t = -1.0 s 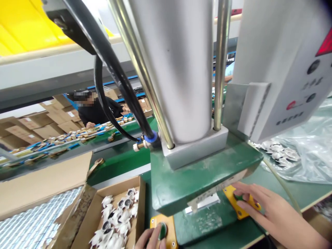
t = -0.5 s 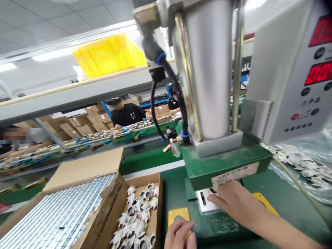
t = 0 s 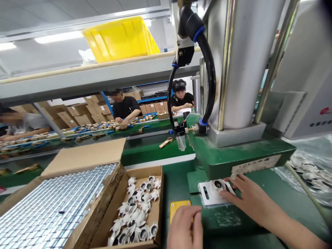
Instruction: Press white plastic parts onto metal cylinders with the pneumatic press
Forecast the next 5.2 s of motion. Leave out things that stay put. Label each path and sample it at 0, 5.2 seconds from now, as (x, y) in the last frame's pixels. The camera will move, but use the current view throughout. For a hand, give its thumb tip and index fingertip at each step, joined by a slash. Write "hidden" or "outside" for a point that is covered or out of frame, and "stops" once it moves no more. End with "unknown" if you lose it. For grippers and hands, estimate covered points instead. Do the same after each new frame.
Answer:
right hand: (224, 190)/(221, 183) (226, 201)/(218, 182)

